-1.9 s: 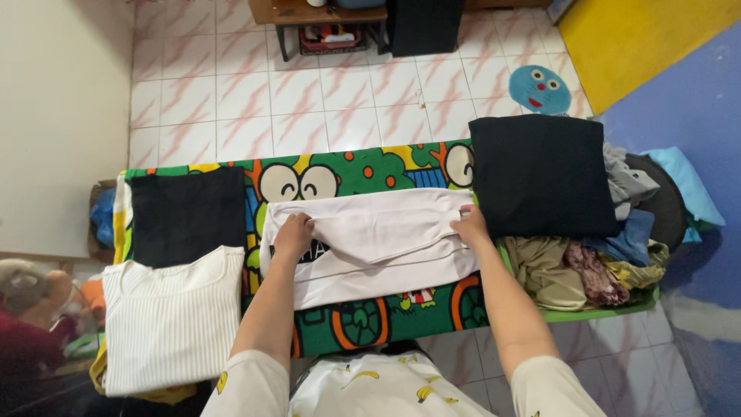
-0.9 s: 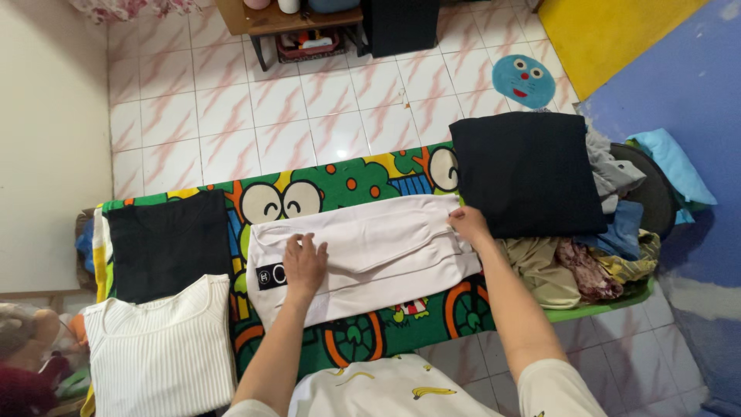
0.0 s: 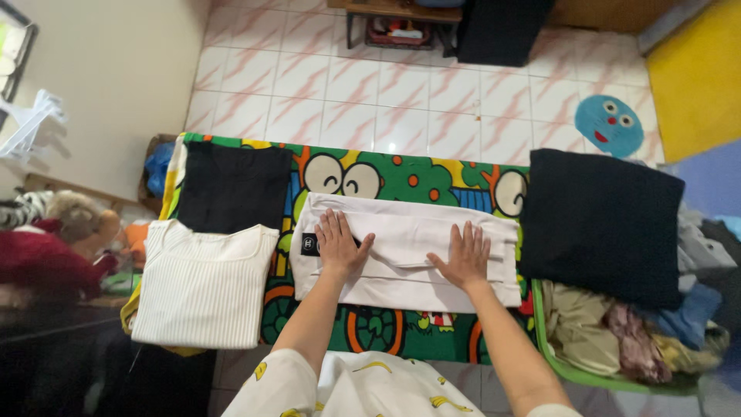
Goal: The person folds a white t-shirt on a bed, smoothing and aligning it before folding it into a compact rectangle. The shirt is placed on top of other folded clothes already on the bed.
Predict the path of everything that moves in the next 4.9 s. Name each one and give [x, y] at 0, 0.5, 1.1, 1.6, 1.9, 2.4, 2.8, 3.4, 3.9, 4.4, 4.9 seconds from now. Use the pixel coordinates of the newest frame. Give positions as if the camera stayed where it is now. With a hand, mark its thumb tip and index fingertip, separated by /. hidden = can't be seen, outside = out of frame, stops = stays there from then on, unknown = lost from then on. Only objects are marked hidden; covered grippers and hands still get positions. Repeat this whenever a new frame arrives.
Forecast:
left hand: [371, 235]/[337, 211] [359, 216]/[338, 192] [389, 283]/[355, 263] [359, 299]/[327, 291] [343, 300]/[318, 289] [299, 277]/[299, 279] [305, 283]/[305, 293] [305, 289]/[285, 283] [366, 273]/[362, 263] [374, 251]/[372, 240] [386, 257]/[375, 229]
right hand: [431, 257]/[457, 226] [409, 251]/[431, 215] [429, 243]/[451, 207] [434, 260]/[445, 222] [436, 274]/[439, 235] [440, 290]/[449, 254] [479, 293]/[501, 270] [471, 303]/[493, 281] [425, 295]/[438, 269] [388, 260]/[390, 260] [423, 257]/[440, 230]

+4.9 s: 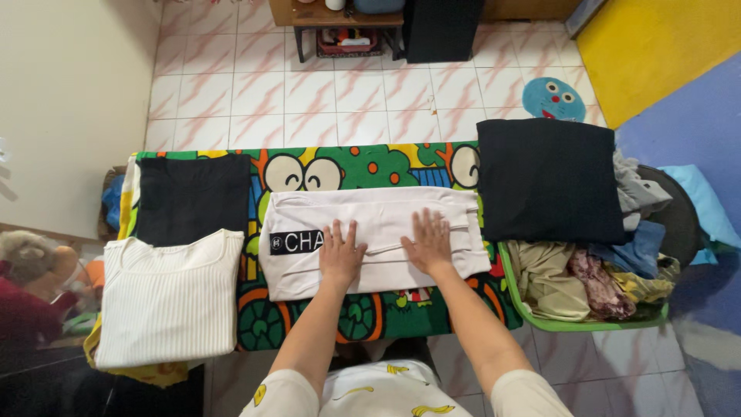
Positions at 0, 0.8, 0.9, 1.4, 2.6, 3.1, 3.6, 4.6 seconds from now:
left hand: [365, 245]/[351, 220] [354, 232]/[342, 241] [352, 232]/[343, 239] [334, 219]/[325, 235] [291, 204]/[282, 214] [376, 241]/[359, 209] stops
right hand: [401, 241]/[414, 212] [464, 219]/[469, 223] [465, 218]/[471, 223] [467, 219]/[469, 225] [462, 219]/[476, 216] [413, 230]/[425, 203] [398, 217]/[402, 204] [375, 189]/[371, 167]

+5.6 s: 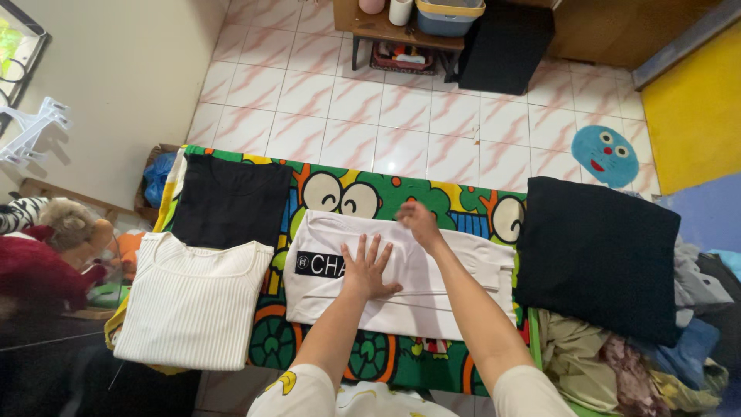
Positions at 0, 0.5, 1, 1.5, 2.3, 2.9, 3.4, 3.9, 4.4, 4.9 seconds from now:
white t-shirt with black logo: [401, 276] [401, 276] [401, 276] [401, 276] [400, 281] [390, 282] [374, 264] [360, 254] [355, 262] [348, 266]
left hand: [400, 288]/[390, 243] [401, 289]/[391, 244] [403, 291]/[393, 245] [492, 346]/[488, 326] [515, 323]/[502, 312] [459, 295]/[454, 286] [349, 293]/[350, 272] [317, 281]/[309, 279] [312, 286]/[289, 287] [350, 290]/[331, 268]
right hand: [404, 219]/[404, 205] [420, 220]/[419, 207] [457, 230]/[457, 218] [511, 248]/[510, 240] [513, 254]/[491, 240] [493, 256]/[485, 252] [370, 235]/[354, 228] [324, 216]/[317, 201] [329, 202]/[332, 194] [370, 255]/[377, 223]

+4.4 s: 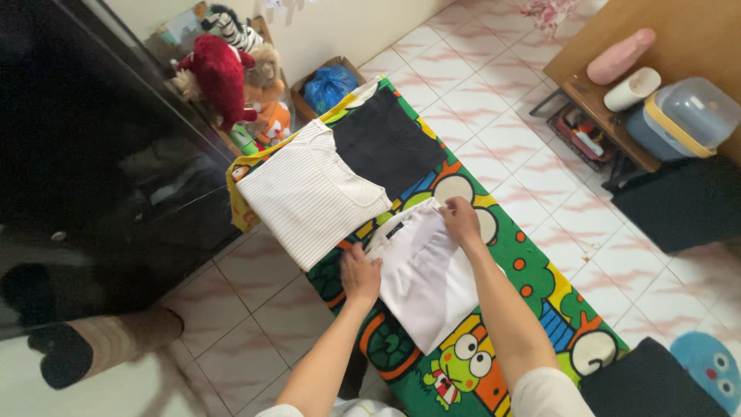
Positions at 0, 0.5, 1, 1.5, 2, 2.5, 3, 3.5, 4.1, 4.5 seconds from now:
small spray bottle: hidden hidden hidden hidden hidden hidden hidden hidden outside [462, 401]
left hand: [382, 260]/[364, 246] [404, 289]/[403, 260] [402, 287]/[402, 258] [408, 280]/[411, 250] [418, 256]/[428, 227] [395, 280]/[404, 247] [454, 372]/[472, 337] outside outside [461, 390]/[468, 384]
right hand: [442, 210]/[449, 205] [439, 277]/[466, 258] [420, 291]/[455, 274] [412, 295]/[449, 284] [400, 296]/[439, 290] [429, 284]/[468, 285] [470, 401]/outside outside outside [482, 400]/[458, 395]

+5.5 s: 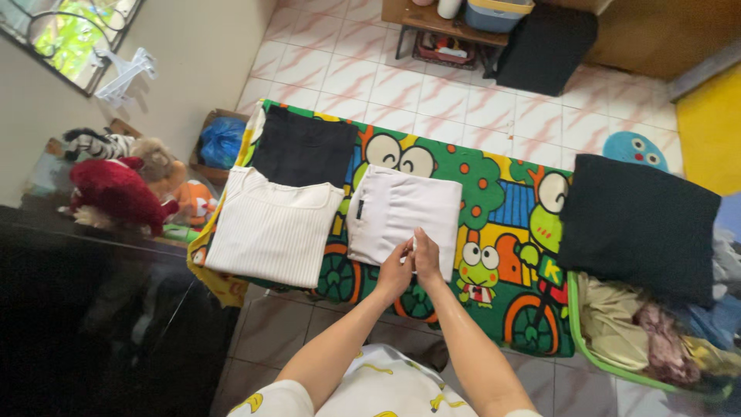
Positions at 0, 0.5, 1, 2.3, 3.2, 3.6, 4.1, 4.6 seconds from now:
white t-shirt with black logo: [405, 220] [405, 220] [405, 220] [403, 220] [405, 217] [404, 217] [436, 214] [424, 242]
small spray bottle: [412, 251] [391, 278] [469, 300] hidden hidden hidden hidden hidden
left hand: [413, 251]/[412, 238] [396, 283]/[393, 275] [472, 306]/[472, 299] [378, 255]/[357, 258] [376, 185]/[365, 174] [378, 193]/[367, 173] [392, 171]/[401, 176] [391, 201]/[369, 191]
right hand: [422, 228]/[410, 245] [393, 261]/[391, 279] [476, 286]/[468, 293] [436, 290]/[439, 282] [369, 240]/[371, 239] [372, 243]/[373, 239] [476, 238]/[483, 228] [479, 227]/[485, 226]

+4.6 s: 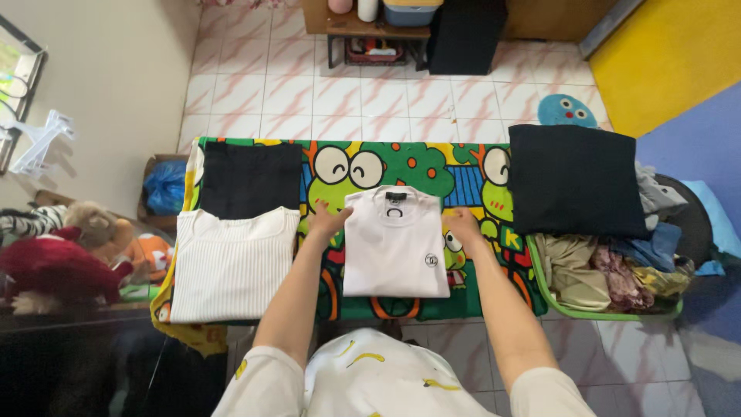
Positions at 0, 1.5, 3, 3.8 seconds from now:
white t-shirt with black logo: [394, 244] [386, 237] [350, 193] [350, 193]
left hand: [352, 213]/[329, 208] [349, 210]/[346, 207] [334, 168]/[312, 153] [400, 212]/[393, 203]
right hand: [441, 218]/[447, 215] [418, 213]/[421, 203] [363, 188]/[381, 164] [415, 211]/[437, 189]

